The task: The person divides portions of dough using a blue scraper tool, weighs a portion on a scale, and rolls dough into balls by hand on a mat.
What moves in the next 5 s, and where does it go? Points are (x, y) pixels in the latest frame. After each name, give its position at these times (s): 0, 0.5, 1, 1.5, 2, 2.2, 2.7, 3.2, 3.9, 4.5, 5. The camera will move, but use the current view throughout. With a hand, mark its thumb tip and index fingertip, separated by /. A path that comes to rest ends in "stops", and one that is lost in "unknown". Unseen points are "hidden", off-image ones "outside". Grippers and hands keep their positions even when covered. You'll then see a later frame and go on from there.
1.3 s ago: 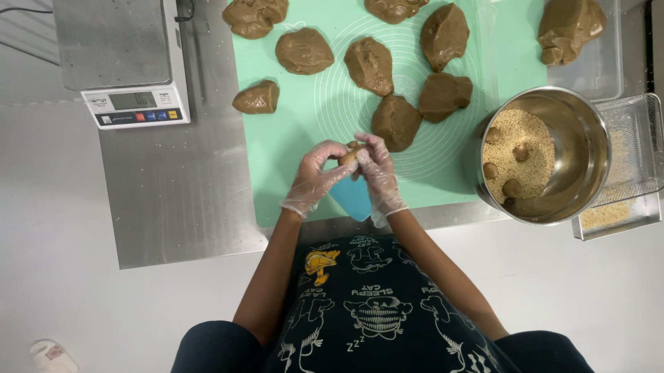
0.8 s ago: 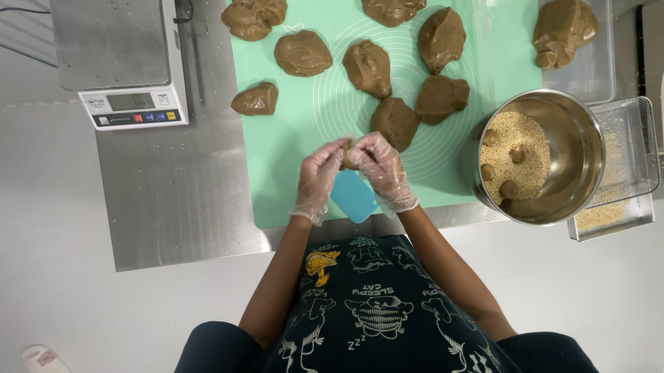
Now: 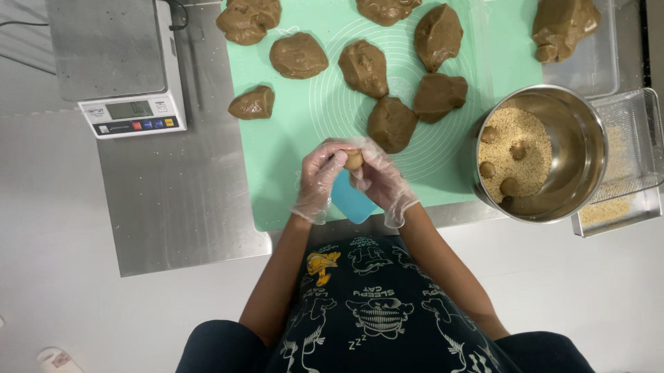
small brown dough ball: (354, 160) (353, 154) (360, 145) (351, 170) (354, 162) (351, 163) (352, 160) (558, 142) (516, 115) stops
small brown dough portion: (252, 104) (252, 104) (252, 104) (252, 104) (252, 104) (252, 104) (252, 104) (252, 104) (252, 104) (294, 165) (280, 193)
left hand: (341, 156)/(350, 147) (363, 167)/(364, 137) (354, 167)/(344, 135) (342, 160)/(356, 158) (356, 161)/(356, 149) (350, 153)/(351, 141) (340, 155)/(349, 149) (321, 136)/(332, 125) (281, 131)/(253, 97) (316, 141)/(300, 132) (317, 220)/(318, 192)
right hand: (366, 149)/(354, 146) (360, 149)/(361, 153) (357, 149)/(362, 145) (352, 162)/(355, 155) (368, 144)/(361, 143) (343, 174)/(356, 154) (347, 163)/(353, 146) (571, 149)/(563, 149) (409, 180)/(410, 173) (327, 171)/(340, 140) (297, 216)/(300, 179)

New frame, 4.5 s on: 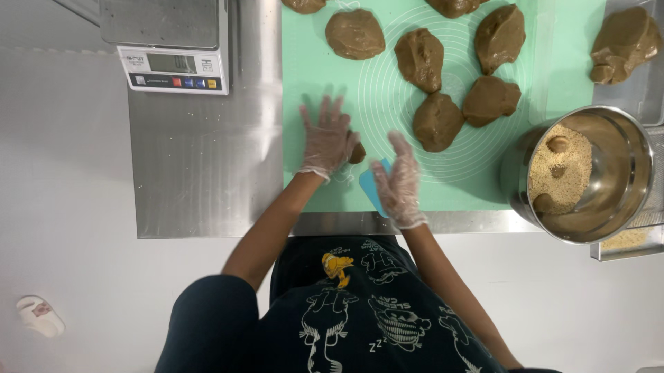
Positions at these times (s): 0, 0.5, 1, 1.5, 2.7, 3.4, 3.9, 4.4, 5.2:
small brown dough portion: (349, 149) (329, 175) (343, 160) (354, 160) (359, 138) (359, 139) (359, 111) (372, 116) (364, 124)
blue plastic scraper: (378, 188) (378, 188) (378, 188) (378, 188) (378, 188) (378, 188) (378, 188) (408, 198) (387, 101)
left hand: (362, 128)/(345, 115) (347, 208)/(352, 180) (348, 192)/(352, 165) (356, 191)/(362, 159) (353, 172)/(369, 143) (335, 150)/(363, 143) (332, 126)/(347, 105) (368, 144)/(368, 107) (365, 137)/(369, 121)
right hand: (373, 161)/(392, 132) (325, 200)/(334, 163) (336, 191)/(346, 155) (348, 179)/(367, 143) (362, 168)/(351, 136) (386, 167)/(360, 152) (390, 146)/(377, 116) (391, 218)/(420, 208) (386, 127)/(401, 110)

